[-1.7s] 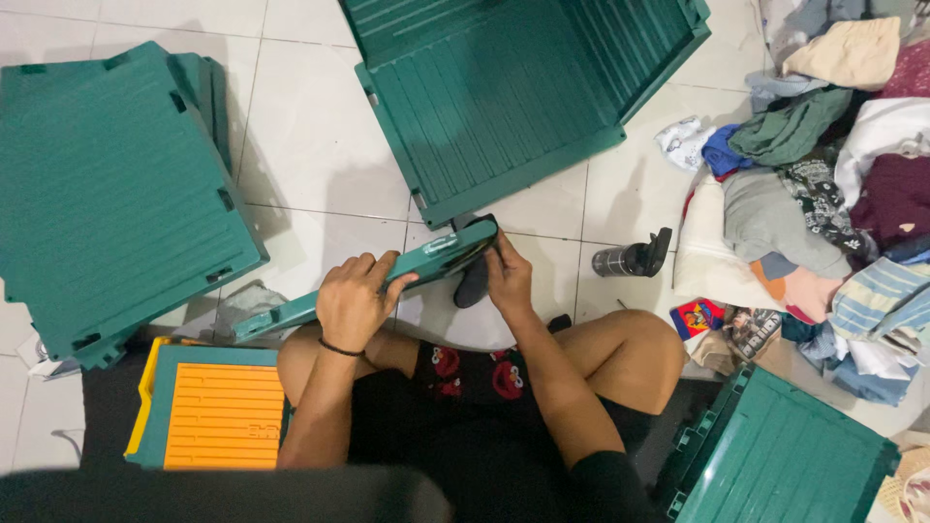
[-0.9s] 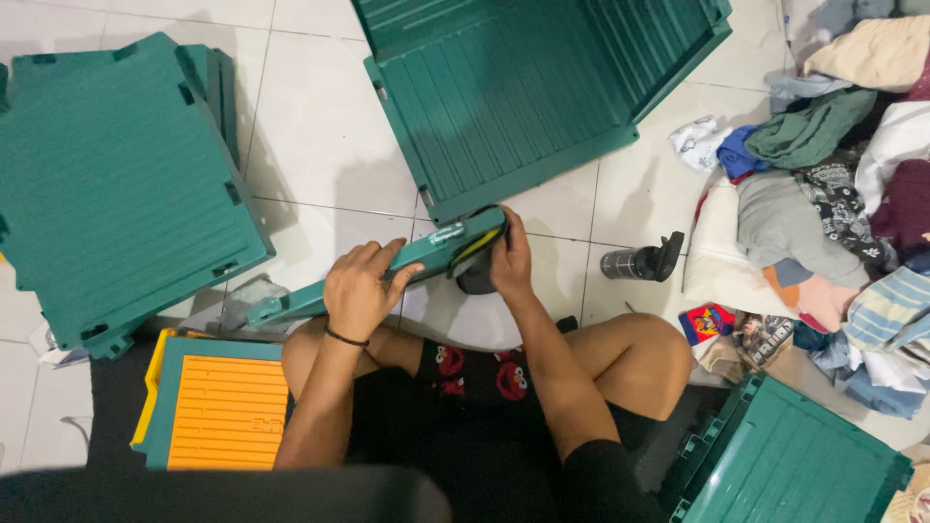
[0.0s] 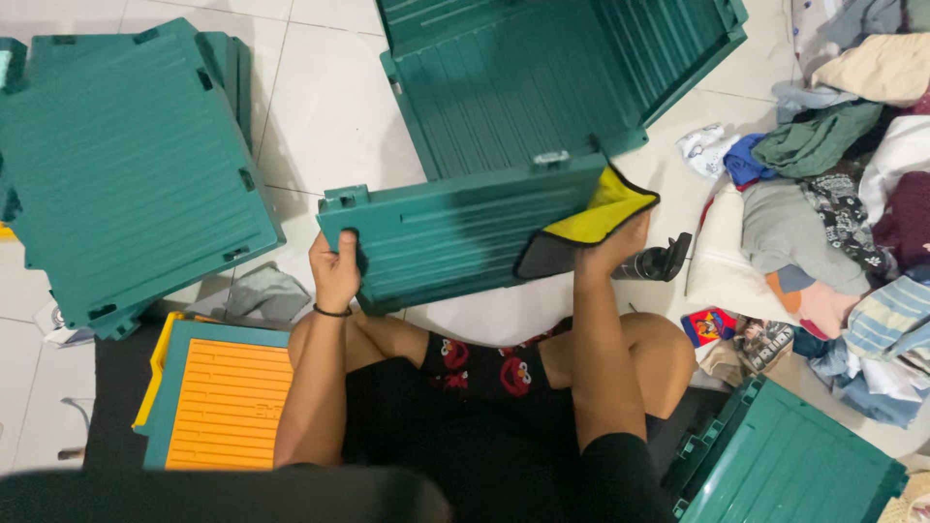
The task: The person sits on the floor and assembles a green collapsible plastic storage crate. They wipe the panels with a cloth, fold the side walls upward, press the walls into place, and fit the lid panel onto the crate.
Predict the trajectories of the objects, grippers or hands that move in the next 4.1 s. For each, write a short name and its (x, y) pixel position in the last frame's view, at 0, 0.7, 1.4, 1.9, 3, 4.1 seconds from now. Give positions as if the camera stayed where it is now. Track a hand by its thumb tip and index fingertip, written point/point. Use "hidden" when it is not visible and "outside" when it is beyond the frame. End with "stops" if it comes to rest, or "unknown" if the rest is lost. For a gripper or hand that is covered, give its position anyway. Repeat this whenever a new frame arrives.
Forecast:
green ribbed plastic crate panel: (462, 237) (484, 283) (470, 293) (460, 282) (458, 288) (456, 291)
yellow and gray cleaning cloth: (589, 221) (465, 289) (507, 247) (487, 259) (539, 253) (516, 264)
left hand: (349, 228)/(355, 230) (391, 295)/(395, 270) (394, 291)/(395, 272) (381, 278)/(381, 263) (374, 276)/(378, 260) (371, 274)/(375, 261)
right hand: (646, 209)/(638, 189) (422, 322)/(412, 293) (470, 258)/(482, 221) (435, 293)/(439, 261) (511, 259)/(529, 217) (489, 271)/(497, 242)

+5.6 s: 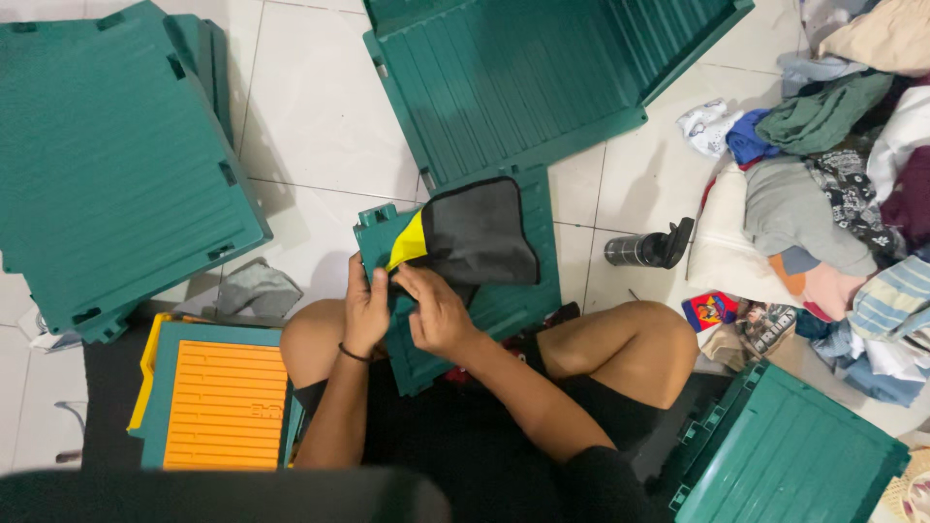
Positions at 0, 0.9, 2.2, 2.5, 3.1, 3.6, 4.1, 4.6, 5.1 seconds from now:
green ribbed plastic crate panel: (462, 282) (463, 279) (464, 281) (467, 279) (460, 283) (462, 283) (470, 276) (477, 268) (469, 281)
yellow and gray cleaning cloth: (468, 240) (506, 243) (556, 236) (471, 233) (551, 247) (485, 262) (451, 257) (472, 292) (499, 266)
left hand: (381, 270)/(376, 249) (386, 273)/(383, 260) (386, 270)/(384, 261) (384, 266)/(384, 257) (382, 268)/(381, 262) (351, 260)/(375, 253) (369, 257)/(377, 234) (375, 246)/(391, 247) (363, 254)/(395, 245)
right hand: (423, 306)/(412, 268) (472, 262)/(454, 236) (511, 192)/(522, 161) (416, 273)/(403, 234) (496, 225)/(516, 194) (449, 281)/(439, 250) (382, 288)/(371, 246) (439, 373)/(415, 344) (448, 274)/(446, 245)

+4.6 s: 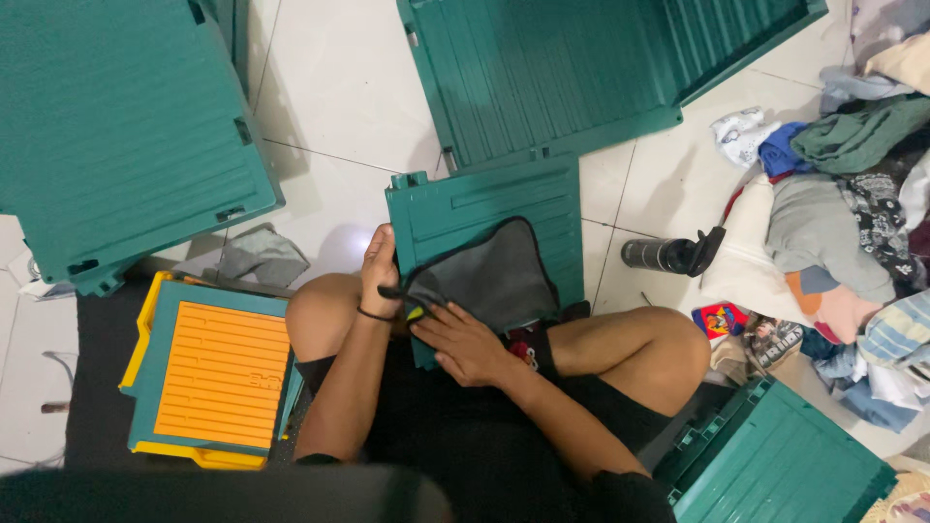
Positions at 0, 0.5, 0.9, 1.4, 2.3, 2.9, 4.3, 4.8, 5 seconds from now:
green ribbed plastic crate panel: (488, 257) (478, 270) (474, 268) (471, 270) (461, 265) (456, 268) (434, 251) (442, 253) (443, 254)
yellow and gray cleaning cloth: (480, 280) (512, 257) (481, 270) (491, 262) (494, 253) (487, 262) (562, 229) (519, 224) (509, 222)
left hand: (386, 225)/(402, 227) (374, 232)/(407, 225) (369, 234)/(400, 227) (365, 238)/(395, 231) (354, 233)/(383, 223) (350, 234)/(379, 224) (327, 229)/(356, 219) stops
right hand: (439, 359)/(417, 328) (459, 261)/(460, 231) (443, 283)/(430, 262) (448, 287)/(433, 262) (457, 288)/(438, 259) (444, 311)/(418, 287) (536, 236)/(520, 212) (568, 225)/(569, 206) (539, 224)/(545, 208)

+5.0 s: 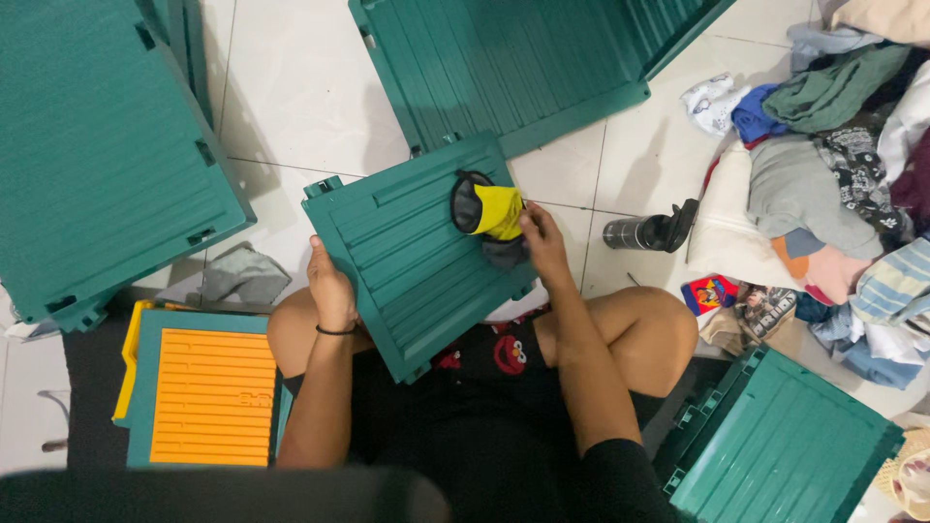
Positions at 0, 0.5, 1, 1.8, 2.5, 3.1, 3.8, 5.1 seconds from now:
green ribbed plastic crate panel: (427, 254) (433, 258) (433, 257) (427, 262) (422, 250) (411, 236) (418, 237) (429, 193)
yellow and gray cleaning cloth: (491, 215) (499, 225) (500, 245) (519, 252) (415, 293) (408, 280) (447, 249) (455, 239)
left hand: (311, 240)/(343, 230) (318, 238)/(349, 228) (316, 239)/(346, 229) (329, 266)/(345, 252) (338, 289)/(337, 264) (330, 289)/(332, 260) (328, 286)/(340, 258) (362, 233)/(339, 207)
right hand: (521, 214)/(526, 197) (511, 235)/(508, 221) (493, 243)/(492, 231) (520, 235)/(511, 233) (421, 296)/(402, 284) (403, 298)/(385, 284) (437, 255)/(420, 238) (448, 248)/(434, 229)

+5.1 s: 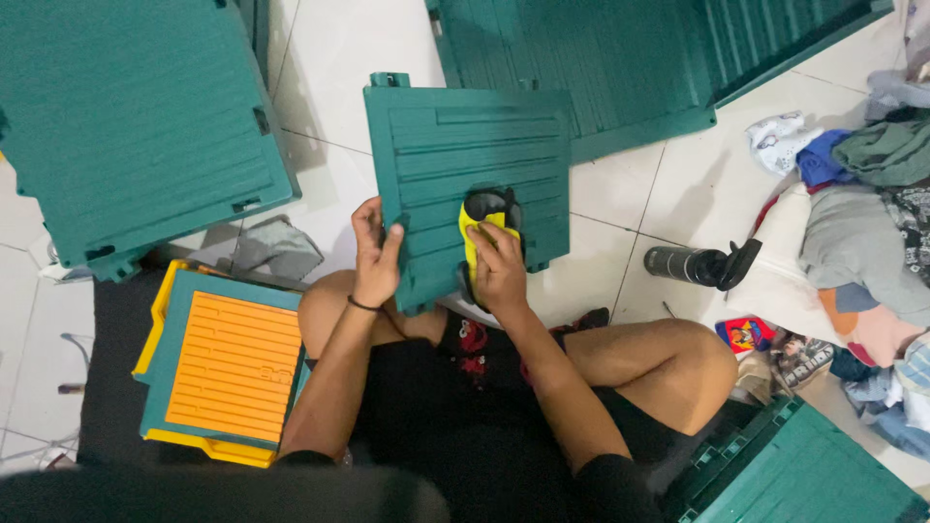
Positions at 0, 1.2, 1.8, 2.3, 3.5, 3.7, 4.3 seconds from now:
green ribbed plastic crate panel: (471, 193) (519, 169) (524, 166) (513, 163) (508, 162) (504, 163) (516, 161)
yellow and gray cleaning cloth: (490, 243) (493, 224) (532, 223) (607, 220) (519, 243) (585, 230) (484, 247)
left hand: (398, 224)/(379, 194) (469, 275)/(429, 191) (469, 268)/(414, 188) (466, 263)/(432, 212) (461, 269)/(424, 219) (458, 272)/(423, 217) (465, 246)/(432, 213)
right hand: (481, 251)/(470, 230) (478, 242)/(467, 217) (509, 227)/(506, 207) (595, 222)/(591, 202) (503, 268)/(492, 236) (566, 238)/(589, 200) (468, 278)/(456, 240)

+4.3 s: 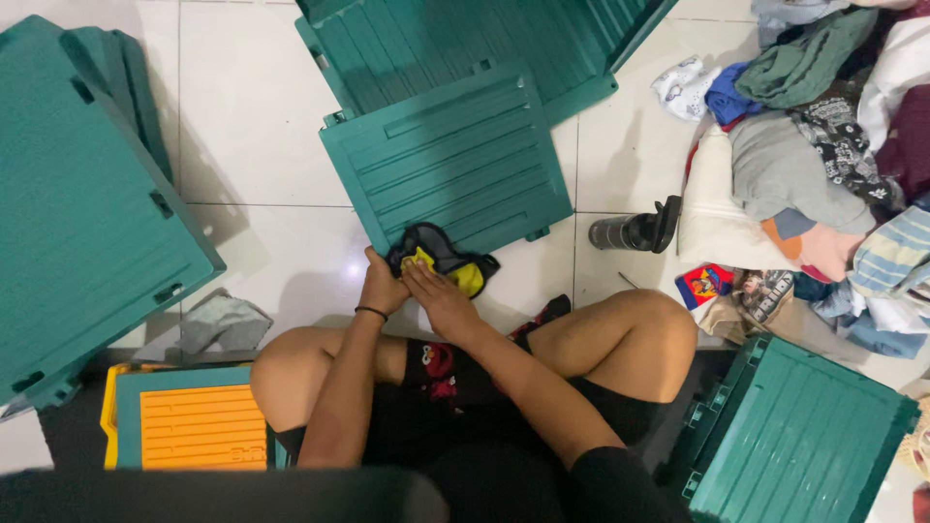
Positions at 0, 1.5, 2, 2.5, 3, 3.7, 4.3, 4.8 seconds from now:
green ribbed plastic crate panel: (449, 169) (431, 211) (453, 265) (528, 248) (530, 254) (521, 257) (531, 256) (528, 262)
yellow and gray cleaning cloth: (440, 261) (468, 77) (496, 146) (465, 285) (479, 276) (508, 245) (464, 292) (514, 256)
left hand: (423, 265)/(381, 241) (414, 283)/(403, 244) (401, 304)/(402, 265) (453, 321)/(450, 306) (452, 328)/(455, 316) (454, 325)/(447, 315) (458, 325)/(447, 308) (456, 315)/(448, 307)
right hand: (433, 296)/(410, 263) (466, 122)/(442, 107) (498, 175)/(471, 167) (448, 333)/(425, 332) (470, 318)/(444, 310) (490, 288)/(466, 274) (464, 335)/(428, 329) (487, 287)/(468, 284)

